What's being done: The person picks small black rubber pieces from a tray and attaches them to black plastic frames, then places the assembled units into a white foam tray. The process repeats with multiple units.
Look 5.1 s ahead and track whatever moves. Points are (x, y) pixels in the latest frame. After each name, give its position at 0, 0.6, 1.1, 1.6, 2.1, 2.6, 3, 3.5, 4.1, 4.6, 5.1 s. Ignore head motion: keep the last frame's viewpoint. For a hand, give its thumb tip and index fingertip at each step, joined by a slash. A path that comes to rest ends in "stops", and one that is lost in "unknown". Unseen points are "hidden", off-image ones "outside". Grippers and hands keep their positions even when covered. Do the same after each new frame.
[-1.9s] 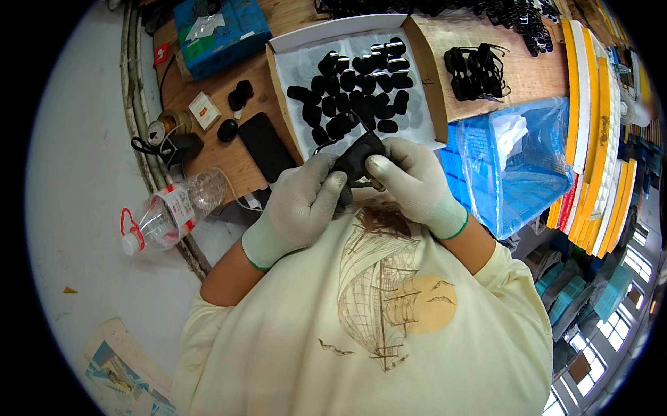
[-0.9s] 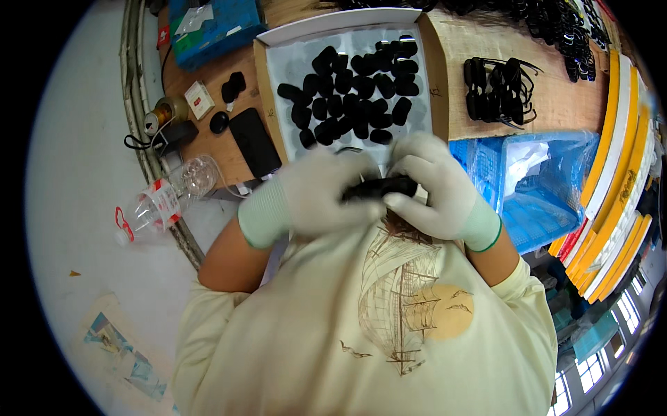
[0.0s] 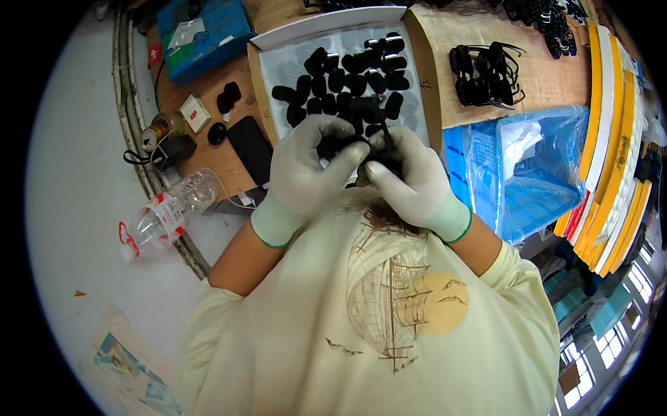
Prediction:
black sunglasses frame: (370, 151) (328, 181) (326, 181) (328, 184) (322, 196) (320, 205) (315, 197) (315, 199) (321, 199) (340, 174) (364, 153)
dark lens: (386, 164) (344, 211) (346, 215) (347, 218) hidden hidden hidden hidden hidden hidden hidden
dark lens: (336, 148) (318, 164) (314, 168) (319, 170) (319, 195) (316, 203) (309, 191) (309, 191) (314, 194) (332, 168) (356, 145)
left hand: (357, 149)/(342, 128) (314, 174)/(318, 161) (306, 181)/(315, 167) (310, 179)/(319, 174) (309, 213)/(319, 200) (306, 223)/(313, 207) (297, 205)/(308, 192) (300, 205)/(307, 193) (302, 208)/(316, 192) (330, 184)/(328, 168) (349, 160)/(354, 145)
right hand: (374, 169)/(371, 142) (339, 193)/(324, 181) (337, 197)/(322, 183) (339, 193)/(328, 186) (344, 216)/(335, 213) (341, 219)/(333, 216) (335, 212)/(326, 206) (334, 215)/(322, 209) (336, 215)/(337, 212) (344, 192)/(352, 196) (382, 176)/(369, 176)

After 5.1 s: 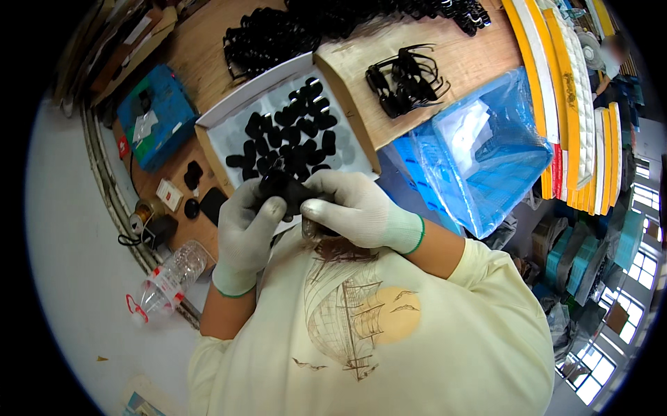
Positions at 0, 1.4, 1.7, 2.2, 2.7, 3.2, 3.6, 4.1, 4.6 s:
black sunglasses frame: (290, 192) (304, 161) (435, 58) (389, 83) hidden hidden hidden hidden hidden
black sunglasses frame: hidden hidden hidden (204, 68) (238, 168) (236, 204) (267, 220) (267, 228) (269, 231)
dark lens: (281, 188) (299, 161) (434, 54) hidden hidden hidden hidden hidden hidden
dark lens: (321, 168) (321, 168) (321, 168) (321, 168) (321, 168) (324, 170) (262, 217) (264, 225) (265, 229)
stack of black sunglasses: (404, 82) (404, 82) (404, 82) (380, 102) (383, 91) stops
left hand: (278, 201)/(284, 189) (305, 172)/(299, 162) (212, 62)/(207, 68) (210, 58)/(209, 64) (241, 184)/(246, 179) (241, 222)/(247, 213) (264, 230)/(269, 216) (260, 241)/(271, 230) (260, 245)/(270, 233)
right hand: (306, 206)/(300, 209) (333, 171)/(323, 171) (435, 69)/(434, 67) (395, 89)/(396, 83) (322, 147)/(321, 135) (328, 175)/(325, 164) (279, 216)/(274, 193) (274, 220)/(280, 227) (277, 225)/(279, 230)

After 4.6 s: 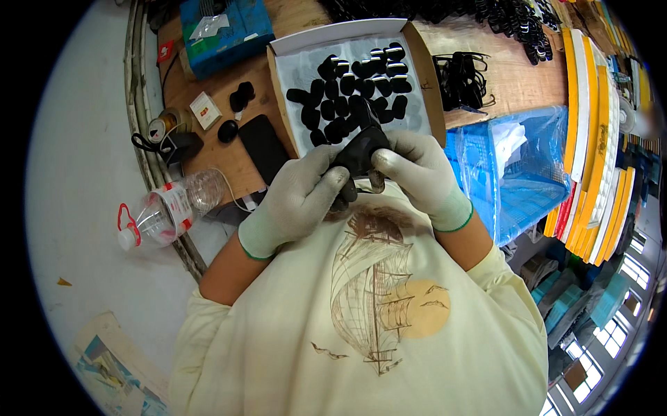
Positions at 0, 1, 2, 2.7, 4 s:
black sunglasses frame: (356, 159) (357, 167) (388, 143) (410, 99) (370, 155)
dark lens: (362, 152) (368, 156) (411, 145) (425, 123) (387, 193)
dark lens: (297, 96) (297, 96) hidden (283, 83) (361, 139)
left hand: (344, 170)/(349, 165) (350, 184)/(346, 169) (331, 109)/(326, 102) (293, 96)/(295, 94) (350, 145)/(360, 136)
right hand: (375, 153)/(366, 162) (375, 162)/(373, 173) (422, 151)/(409, 135) (431, 135)/(403, 116) (377, 168)/(362, 164)

